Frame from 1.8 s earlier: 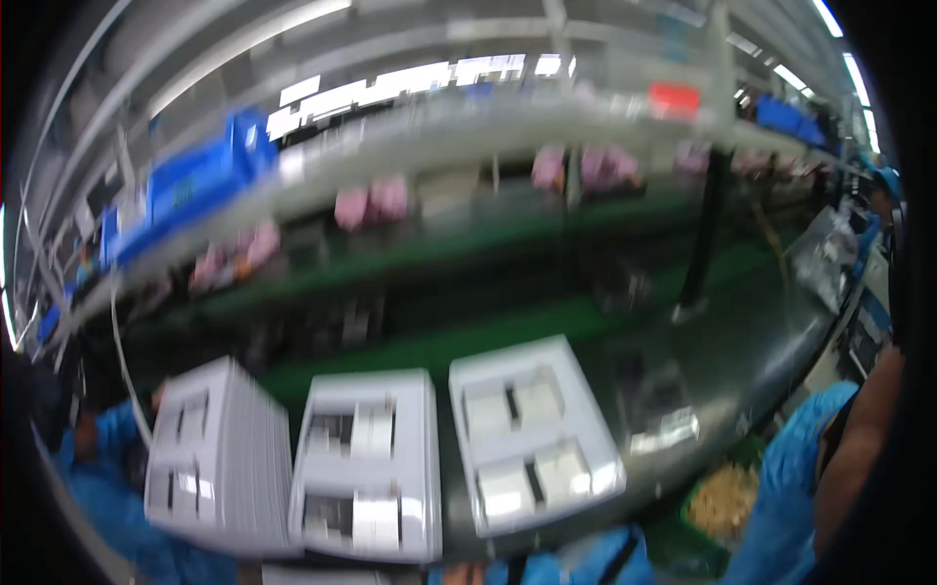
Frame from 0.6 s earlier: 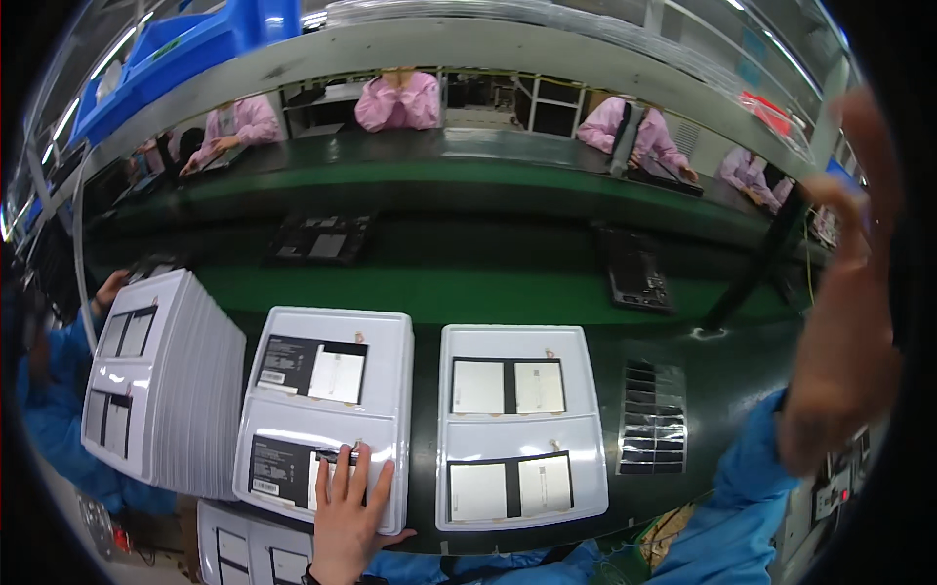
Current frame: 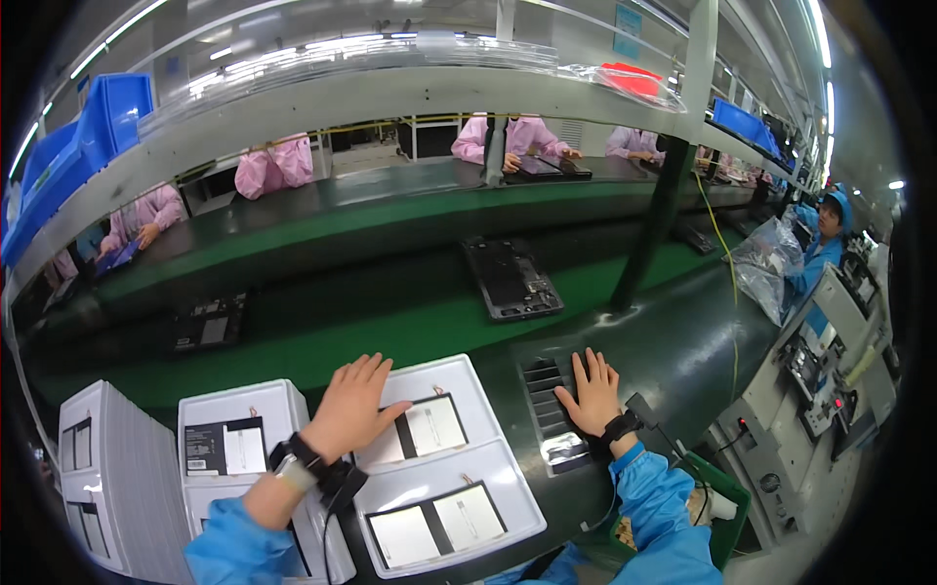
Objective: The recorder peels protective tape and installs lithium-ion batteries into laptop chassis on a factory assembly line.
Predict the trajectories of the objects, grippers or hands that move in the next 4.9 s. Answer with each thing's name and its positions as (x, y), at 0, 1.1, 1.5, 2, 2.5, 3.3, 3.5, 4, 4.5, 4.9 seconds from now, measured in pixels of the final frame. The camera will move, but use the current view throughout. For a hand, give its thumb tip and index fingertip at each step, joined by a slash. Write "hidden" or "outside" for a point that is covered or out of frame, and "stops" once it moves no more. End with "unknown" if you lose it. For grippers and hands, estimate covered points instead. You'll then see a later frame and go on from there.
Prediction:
black laptop chassis: (512, 278) (476, 264) (442, 291) (393, 294) stops
black and silver labeled battery: (224, 448) (224, 448) (224, 448) (224, 448) (222, 448) (377, 348) (378, 345) (364, 334) (339, 330) (334, 332)
left hand: (404, 408)/(387, 368) (395, 395)/(393, 379) (402, 397)/(398, 380) (368, 382)/(363, 368) (239, 468)/(213, 421) (394, 357)/(376, 342) (393, 349)/(380, 337) (395, 349)/(367, 325) (379, 337)/(353, 320) (359, 325)/(348, 313)
right hand: (561, 392)/(581, 357) (512, 274)/(518, 266) (494, 264)/(502, 253) (456, 268)/(442, 252) (446, 307)/(429, 307) (422, 332)/(423, 317) (429, 325)/(427, 313) (399, 345)/(402, 334) (380, 375)/(377, 362) (409, 350)/(405, 342)

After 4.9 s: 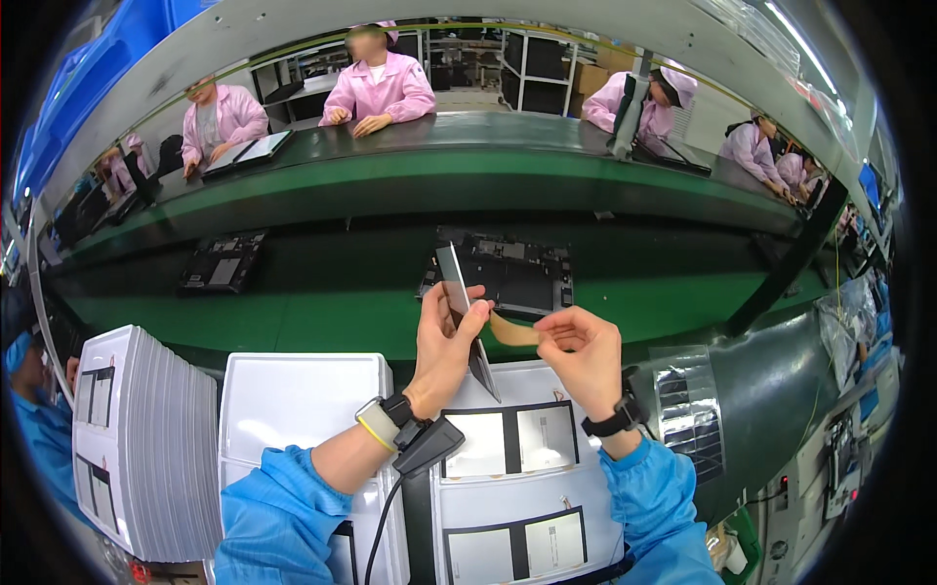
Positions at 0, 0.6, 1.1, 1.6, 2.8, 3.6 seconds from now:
black laptop chassis: (501, 272) (501, 272) (501, 272) (501, 272) (554, 292) (512, 303)
black and silver labeled battery: (467, 320) (455, 318) (470, 321) (559, 393) (705, 299) (531, 294)
tan adhesive backing strip: (514, 331) (597, 357) hidden hidden hidden hidden
left hand: (483, 304)/(464, 280) (431, 290)/(468, 291) (466, 286)/(481, 284) (551, 425)/(554, 330) (522, 302)/(503, 286) (477, 271)/(477, 257)
right hand: (537, 345)/(534, 334) (634, 374)/(632, 361) (760, 543)/(761, 542) (670, 400)/(674, 361) (722, 271)/(727, 261) (572, 271)/(574, 262)

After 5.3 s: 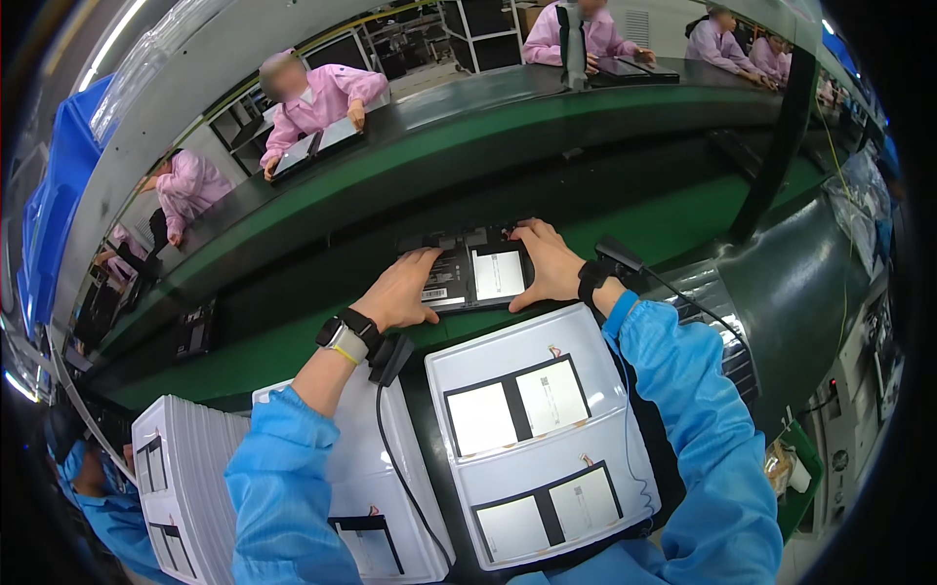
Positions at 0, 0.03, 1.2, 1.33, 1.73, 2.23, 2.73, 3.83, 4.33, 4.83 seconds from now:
black and silver labeled battery: (471, 276) (471, 277) (449, 287) (445, 290) (364, 284) stops
clear sheet of black tape strips: (710, 329) (710, 329) (710, 329) (710, 329) (710, 329) (689, 344) (713, 403) (698, 323) (716, 337) (716, 337)
black tape strip: hidden hidden hidden hidden hidden hidden (726, 399) (460, 582) (568, 529) (539, 367)
left hand: (435, 318)/(439, 250) (434, 319)/(438, 251) (443, 320)/(414, 268) (440, 320)/(406, 269) (383, 287)/(370, 287) (559, 343)/(559, 315) (695, 438)/(713, 407) (450, 567)/(423, 514) (541, 518)/(527, 466) (509, 428)/(513, 394)
right hand: (512, 307)/(515, 236) (512, 308)/(515, 237) (486, 311)/(485, 292) (494, 304)/(493, 298) (656, 354)/(656, 347) (703, 346)/(741, 319) (725, 373)/(731, 363) (743, 333)/(753, 312) (577, 490)/(555, 441) (570, 369)/(563, 326)

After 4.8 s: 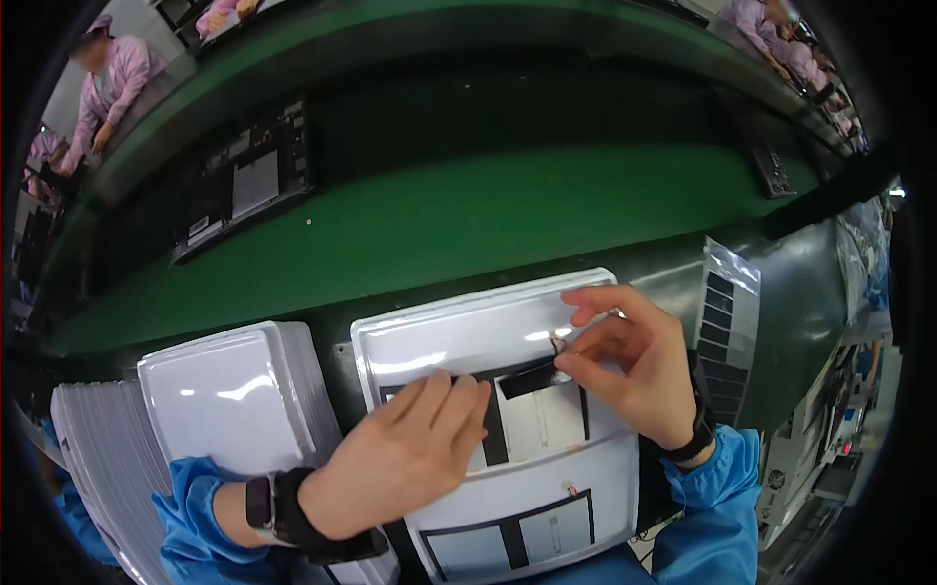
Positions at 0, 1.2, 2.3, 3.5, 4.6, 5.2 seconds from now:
clear sheet of black tape strips: (726, 333) (726, 333) (726, 333) (695, 368) (686, 466) (695, 458)
black tape strip: (533, 379) (546, 363) (548, 356) stops
black tape strip: hidden hidden hidden (739, 373) (707, 485) (713, 477)
left hand: (469, 438)/(479, 394) (486, 427)/(497, 385) (496, 436)/(522, 372) (512, 439)/(555, 401) (702, 485)/(716, 465) (709, 467)/(716, 452)
right hand: (567, 367)/(570, 301) (583, 357)/(595, 306) (579, 353)/(594, 302) (744, 398)/(745, 396) (706, 493)/(727, 485) (717, 486)/(738, 484)

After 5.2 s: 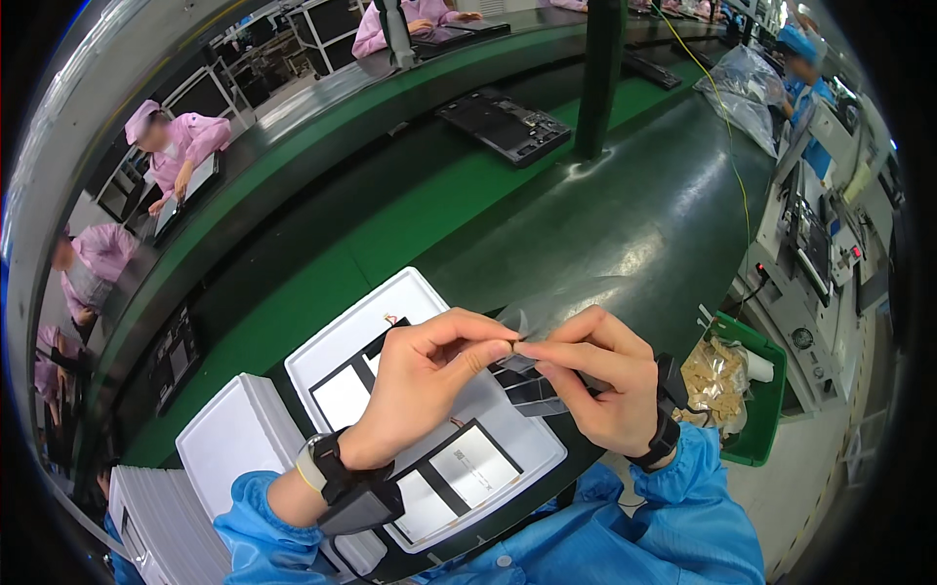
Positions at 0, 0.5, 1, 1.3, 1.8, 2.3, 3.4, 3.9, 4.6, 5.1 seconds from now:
clear sheet of black tape strips: (539, 358) (564, 312) (556, 311) stops
black tape strip: (515, 355) (463, 447) (487, 453) (460, 443) (455, 443) (457, 445) hidden (455, 442) stops
left hand: (504, 349)/(510, 336) (455, 492)/(438, 378) (430, 494)/(424, 455) (434, 498)/(430, 470) (435, 494)/(430, 468) (436, 496)/(430, 470) (435, 496)/(433, 467) (441, 501)/(441, 463) (426, 495)/(435, 465) (417, 498)/(425, 460)
right hand: (548, 365)/(524, 346) (620, 312)/(625, 277) (498, 450)/(486, 377) (472, 444)/(481, 379) stops

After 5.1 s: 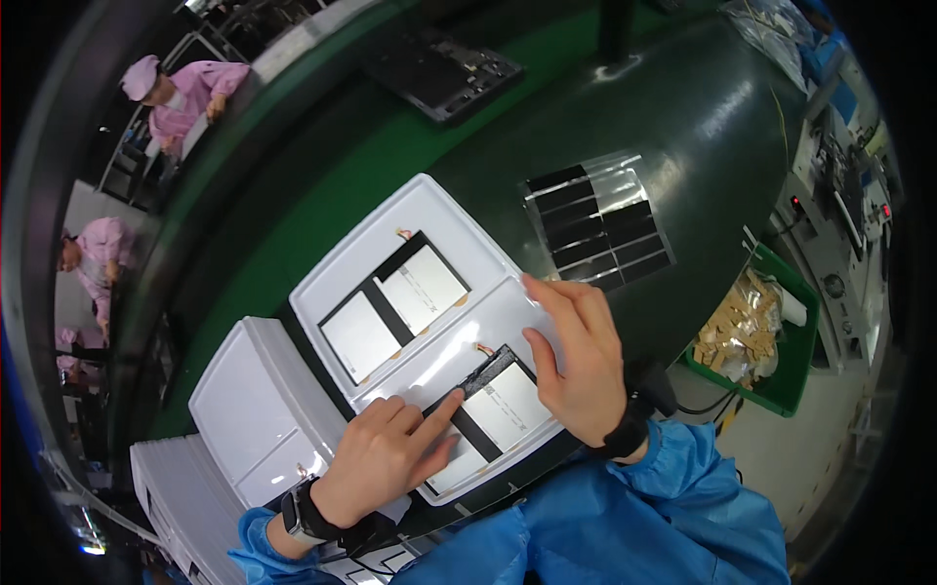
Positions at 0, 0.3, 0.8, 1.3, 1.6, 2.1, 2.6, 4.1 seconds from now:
black tape strip: (400, 256) (392, 259) (376, 196) (145, 403) (158, 464) (159, 482) hidden hidden
black tape strip: (489, 370) (476, 377) (480, 364) (210, 536) (213, 548) (210, 564) hidden hidden
white tray with two batteries: (432, 339) (423, 348) (412, 320) (181, 520) (187, 529) (180, 535) stops
black and silver labeled battery: hidden (300, 528) (300, 528) (300, 528) (300, 528) (300, 528) (298, 512) (320, 262)
left hand: (442, 443)/(449, 399) (382, 439)/(353, 418) (348, 435)/(334, 403) (173, 558)/(166, 544) (189, 574)/(178, 563) (189, 574)/(178, 564) (309, 520)/(268, 495) (317, 247)/(305, 244)
right hand: (538, 343)/(535, 280) (559, 341)/(552, 314) (585, 319)/(571, 256) (237, 535)/(186, 468) (247, 560)/(214, 528) (313, 513)/(269, 496) (322, 358)/(285, 355) (346, 241)/(335, 201)

